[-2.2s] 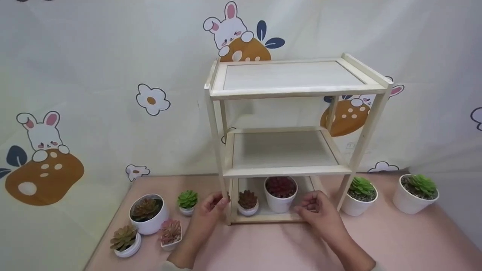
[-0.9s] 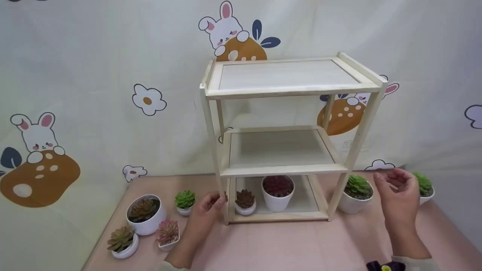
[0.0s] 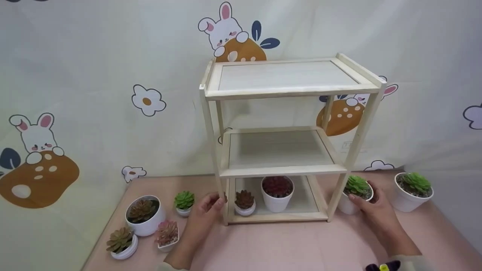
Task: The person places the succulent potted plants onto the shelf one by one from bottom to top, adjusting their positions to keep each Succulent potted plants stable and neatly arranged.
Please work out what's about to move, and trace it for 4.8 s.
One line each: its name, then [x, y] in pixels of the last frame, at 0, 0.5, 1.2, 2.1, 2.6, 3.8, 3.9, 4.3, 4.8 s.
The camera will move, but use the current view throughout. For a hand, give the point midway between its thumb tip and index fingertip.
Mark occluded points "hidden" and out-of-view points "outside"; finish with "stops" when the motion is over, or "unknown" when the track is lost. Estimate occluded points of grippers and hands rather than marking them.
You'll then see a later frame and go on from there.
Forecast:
green succulent in white pot: [355, 195] [356, 195] [357, 194] [364, 198] [364, 206] [332, 211] [329, 212] [319, 211] [312, 212]
right hand: [354, 189] [352, 193] [353, 193] [363, 199] [364, 206] [332, 211] [328, 211] [318, 210] [310, 212]

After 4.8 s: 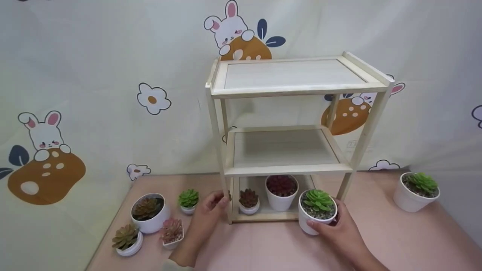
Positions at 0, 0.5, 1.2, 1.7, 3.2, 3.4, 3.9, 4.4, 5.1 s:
green succulent in white pot: [317, 211] [314, 207] [314, 203] [312, 200] [310, 194] stops
right hand: [314, 211] [313, 207] [312, 207] [311, 205] [311, 210] [313, 210] [314, 211] [314, 212] [326, 211]

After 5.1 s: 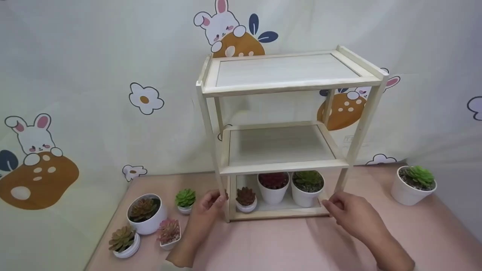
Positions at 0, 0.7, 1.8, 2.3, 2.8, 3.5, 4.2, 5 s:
green succulent in white pot: [413, 185] [413, 185] [413, 185] [415, 186] [415, 185] [414, 185] [403, 181] [390, 169]
right hand: [323, 207] [394, 166] [425, 181] [418, 185] [410, 187] [410, 187] [400, 184] [385, 171]

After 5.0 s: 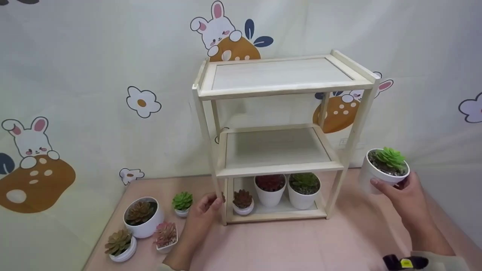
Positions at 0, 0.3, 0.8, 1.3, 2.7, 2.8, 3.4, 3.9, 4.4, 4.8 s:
green succulent in white pot: [384, 170] [379, 168] [376, 170] [372, 174] [337, 191] [334, 192] [301, 183] [285, 169] [269, 163] [263, 162]
right hand: [380, 173] [374, 172] [373, 171] [370, 177] [336, 191] [332, 192] [299, 186] [283, 172] [268, 167] [262, 167]

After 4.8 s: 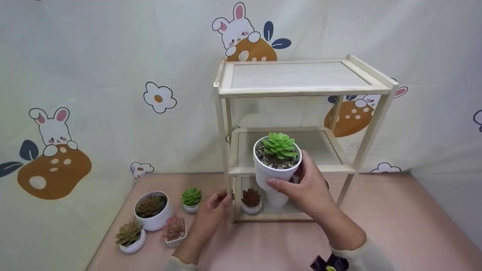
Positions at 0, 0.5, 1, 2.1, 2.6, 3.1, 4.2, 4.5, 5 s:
green succulent in white pot: [276, 161] [270, 156] [267, 151] [263, 142] [262, 140] stops
right hand: [275, 166] [270, 162] [269, 157] [269, 152] [271, 154] [270, 158] [282, 165] [305, 173] [348, 187]

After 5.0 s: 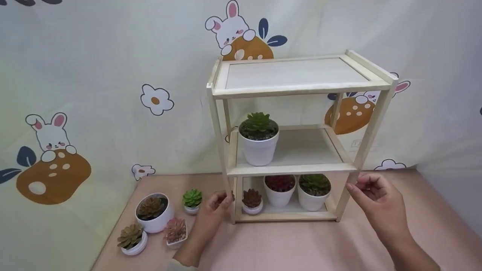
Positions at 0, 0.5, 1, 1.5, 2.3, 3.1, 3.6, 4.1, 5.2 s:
left hand: [229, 198] [229, 198] [229, 198] [229, 198] [192, 198] [169, 221] [171, 230] [174, 234] [177, 234]
right hand: [349, 186] [352, 192] [347, 195] [340, 201] stops

